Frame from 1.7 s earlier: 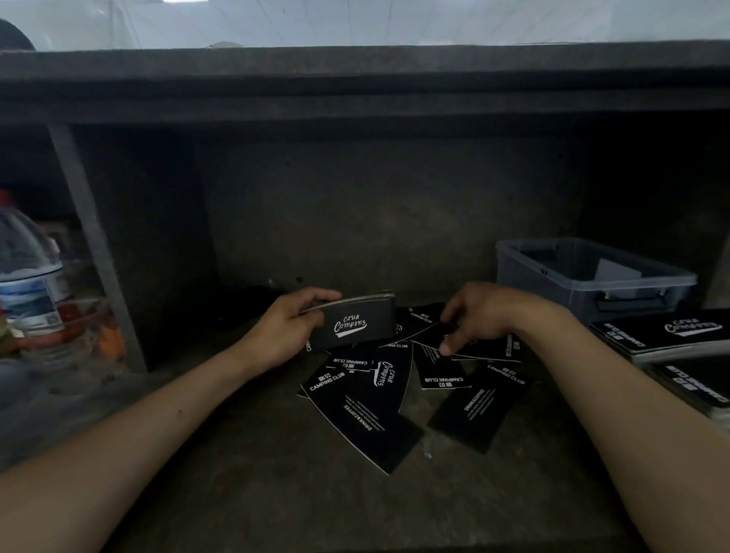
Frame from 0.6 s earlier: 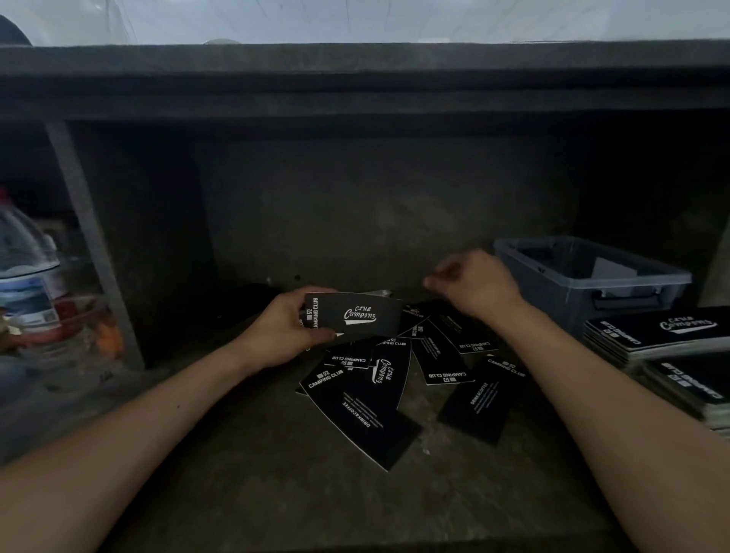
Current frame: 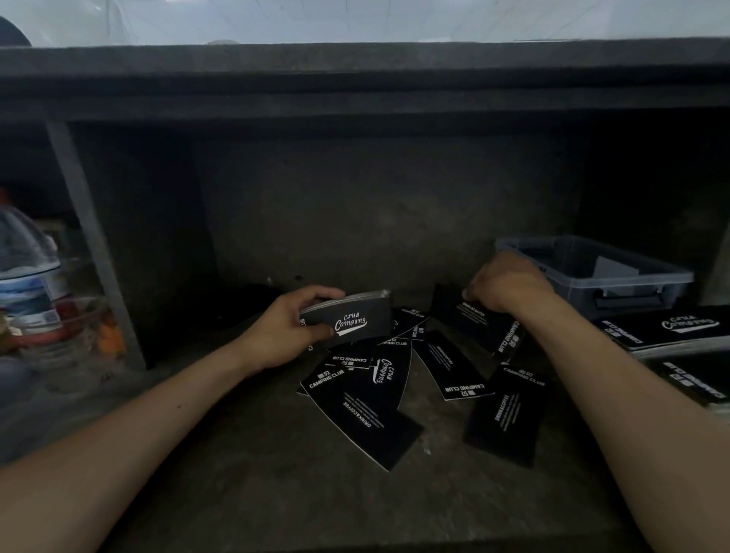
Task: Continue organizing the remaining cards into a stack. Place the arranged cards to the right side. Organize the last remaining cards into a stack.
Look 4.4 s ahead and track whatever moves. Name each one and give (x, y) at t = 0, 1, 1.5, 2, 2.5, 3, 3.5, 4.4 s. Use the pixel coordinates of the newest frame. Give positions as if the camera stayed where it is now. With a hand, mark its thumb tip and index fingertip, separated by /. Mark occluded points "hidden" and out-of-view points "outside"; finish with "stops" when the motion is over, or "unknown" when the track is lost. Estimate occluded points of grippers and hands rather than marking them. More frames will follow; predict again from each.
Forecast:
stack of black cards: (348, 318) (356, 317) (354, 317) (369, 319) (386, 346) (723, 280) (694, 309) (694, 309)
left hand: (330, 333)/(343, 298) (360, 351)/(350, 296) (341, 333)/(325, 300) (342, 324)/(350, 300) (348, 348)/(357, 317) (641, 286)/(655, 275) (587, 302)/(578, 300) (352, 310)/(336, 300)
right hand: (462, 297)/(473, 290) (366, 320)/(379, 284) (374, 325)/(372, 284) (400, 323)/(395, 273) (435, 353)/(400, 319) outside (678, 267)/(655, 248) (439, 303)/(457, 303)

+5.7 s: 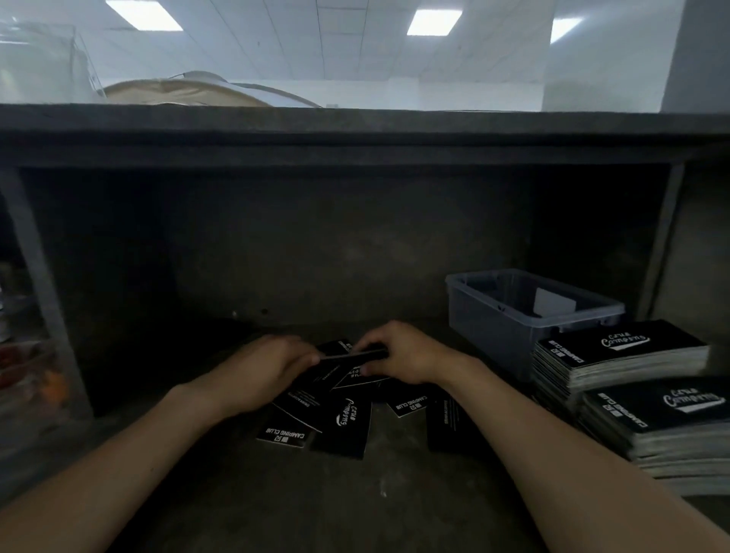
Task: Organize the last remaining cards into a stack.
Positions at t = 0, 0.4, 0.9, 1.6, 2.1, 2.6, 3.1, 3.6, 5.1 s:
stack of black cards: (348, 358) (317, 345) (318, 349) (327, 351) (319, 351) (315, 349) (321, 349) (324, 350) (329, 345)
black card: (452, 420) (452, 420) (452, 420) (452, 420) (452, 420) (452, 420) (452, 420) (452, 420) (437, 401)
left hand: (318, 358)/(321, 363) (295, 355)/(307, 337) (292, 372)/(304, 338) (310, 360)/(320, 345) (320, 367)/(329, 335) (307, 359)/(314, 342) (290, 356)/(303, 340) (290, 357)/(306, 338) (298, 352)/(313, 346)
right hand: (361, 369)/(352, 353) (373, 386)/(366, 346) (379, 397)/(366, 358) (368, 326)/(360, 324) (341, 325)/(343, 345) (357, 326)/(335, 340) (379, 377)/(395, 350) (343, 326)/(353, 317) (440, 364)/(434, 351)

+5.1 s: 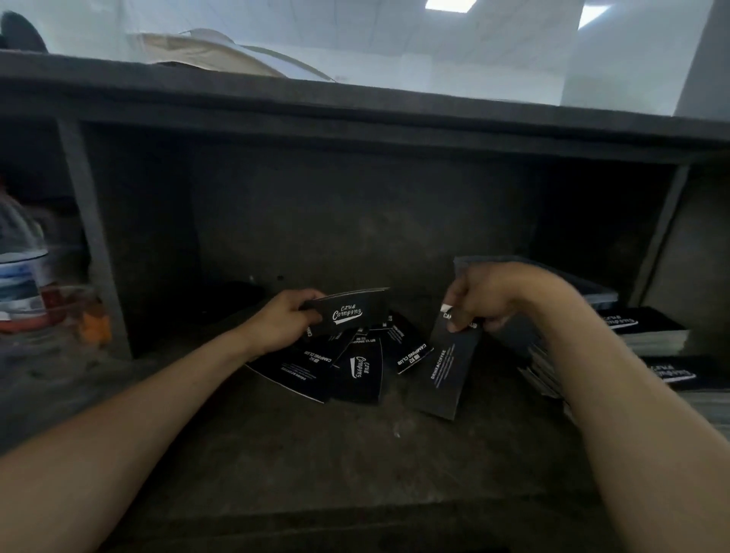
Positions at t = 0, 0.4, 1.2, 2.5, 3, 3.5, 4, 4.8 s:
stack of black cards: (348, 311) (330, 320) (331, 311) (325, 314) (340, 313) (311, 317) (305, 339) (318, 322)
black card: (445, 365) (382, 265) (404, 287) hidden hidden hidden hidden hidden
black card: hidden hidden hidden (376, 361) (376, 361) (391, 368) (396, 317) hidden
left hand: (319, 316)/(334, 310) (315, 299)/(332, 301) (305, 310)/(321, 296) (297, 320)/(312, 294) (325, 318)/(337, 297) (274, 332)/(296, 308) (261, 356)/(285, 311) (271, 328)/(295, 294)
right hand: (450, 333)/(446, 322) (346, 309)/(366, 306) (406, 287)/(410, 266) (402, 354)/(406, 326) (349, 315)/(364, 286) (383, 382)/(391, 341) (383, 333)/(419, 257) (347, 327)/(349, 312)

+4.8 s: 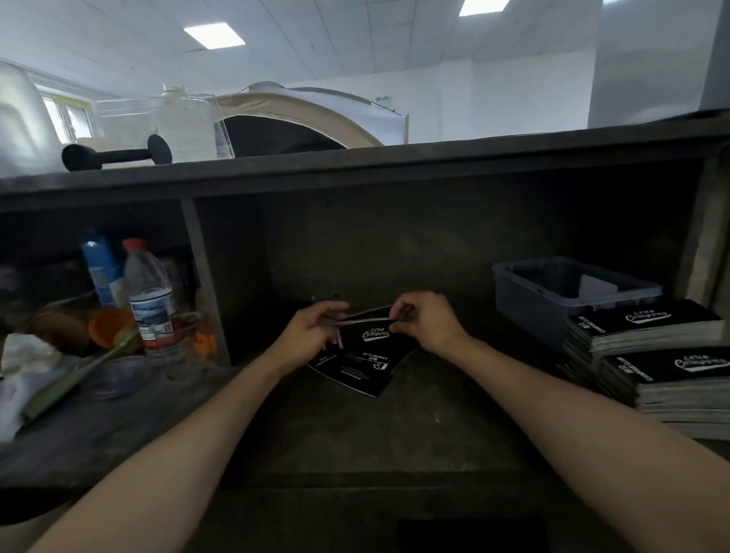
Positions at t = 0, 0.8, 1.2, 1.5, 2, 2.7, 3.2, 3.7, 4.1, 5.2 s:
stack of black cards: (367, 331) (360, 326) (358, 318) (353, 324) (353, 328) (375, 326) (322, 296) (334, 309) (352, 323) (372, 327)
black card: hidden hidden hidden (412, 311) (399, 318) hidden hidden hidden hidden hidden
black card: hidden hidden hidden hidden hidden hidden hidden (450, 346) (420, 357) (396, 339)
left hand: (330, 337)/(347, 308) (328, 327)/(348, 315) (331, 329)/(340, 302) (326, 334)/(341, 307) (329, 338)/(344, 312) (360, 346)/(357, 313) (308, 310)/(312, 289) (317, 320)/(322, 299) (332, 331)/(343, 314) (360, 330)/(367, 312)
right hand: (392, 334)/(393, 321) (392, 335)/(378, 332) (392, 326)/(387, 294) (418, 285)/(410, 267) (428, 306)/(423, 290) (409, 325)/(421, 293) (380, 316)/(385, 303) (421, 348)/(408, 328) (410, 343)/(401, 318) (400, 312)/(406, 317)

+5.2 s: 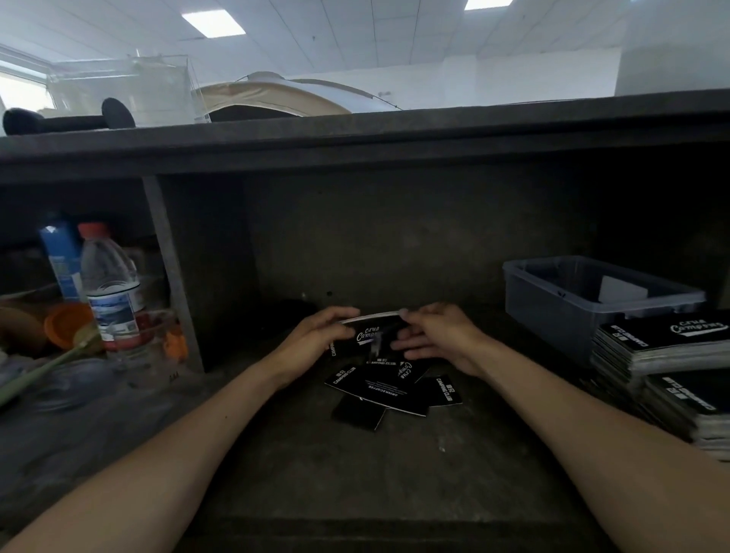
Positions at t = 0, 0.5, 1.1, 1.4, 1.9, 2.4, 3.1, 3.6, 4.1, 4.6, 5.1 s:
stack of black cards: (366, 331) (372, 330) (374, 332) (374, 329) (356, 328) (368, 334) (364, 335) (368, 335) (386, 332) (371, 335) (360, 334)
black card: (380, 388) (378, 387) (391, 335) hidden hidden hidden hidden hidden hidden hidden hidden
black card: (359, 412) (359, 412) (359, 412) (359, 412) (399, 373) (399, 360) hidden hidden hidden hidden hidden
black card: hidden hidden (414, 373) (414, 373) (414, 373) (414, 373) (429, 372) (439, 330) (413, 333) hidden hidden
black card: (443, 391) (443, 391) (443, 391) (443, 391) (443, 391) (443, 391) (443, 391) (443, 391) (443, 391) (431, 390) (404, 324)
left hand: (353, 335)/(361, 314) (345, 338)/(350, 315) (358, 342)/(354, 318) (347, 337)/(353, 311) (336, 334)/(345, 312) (352, 332)/(361, 317) (330, 343)/(351, 317) (341, 343)/(353, 316) (359, 345)/(358, 317) (340, 343)/(354, 317) (335, 343)/(354, 320)
right hand: (399, 314)/(405, 321) (398, 407)/(386, 377) (409, 323)/(411, 302) (401, 330)/(404, 302) (398, 377)/(391, 353) (412, 363)/(402, 338) (438, 379)/(425, 349) (426, 337)/(424, 280) (406, 338)/(417, 327) (415, 398)/(394, 365) (409, 322)/(423, 287)

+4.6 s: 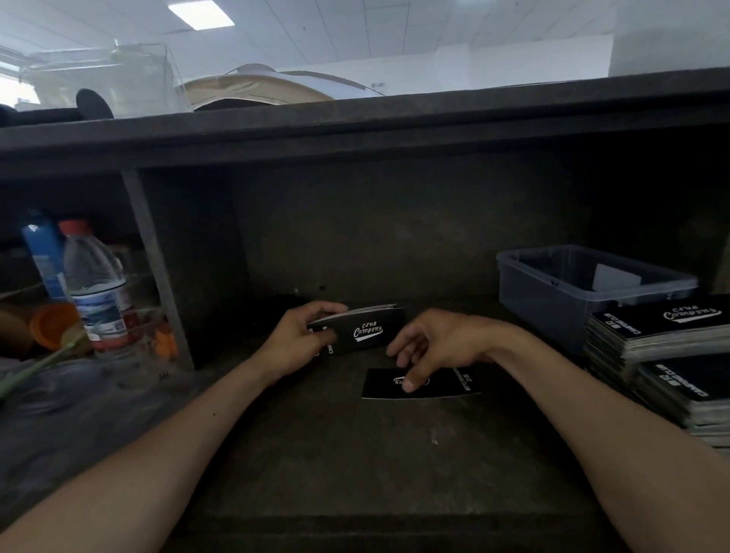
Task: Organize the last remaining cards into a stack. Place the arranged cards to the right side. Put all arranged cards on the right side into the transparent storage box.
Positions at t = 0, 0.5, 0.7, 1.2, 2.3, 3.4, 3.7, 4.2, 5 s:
stack of black cards: (360, 328) (350, 328) (375, 324) (365, 330) hidden outside outside outside outside
transparent storage box: (591, 293) (591, 293) (591, 293) (591, 293) (591, 293) (534, 302) (430, 325) (424, 367) (424, 367)
black card: (421, 383) (394, 316) hidden hidden hidden hidden hidden hidden hidden
left hand: (332, 337)/(346, 311) (327, 338)/(346, 314) (355, 342)/(348, 315) (337, 331)/(344, 314) (699, 360)/(685, 347) (498, 297)/(513, 275) (370, 322)/(376, 313) (418, 333)/(404, 307) outside/(715, 405)
right hand: (408, 391)/(387, 358) (401, 315)/(416, 279) (396, 330)/(411, 319) (395, 332)/(392, 298) outside (561, 304)/(576, 304) (505, 320)/(496, 324) (593, 272)/(576, 256) outside

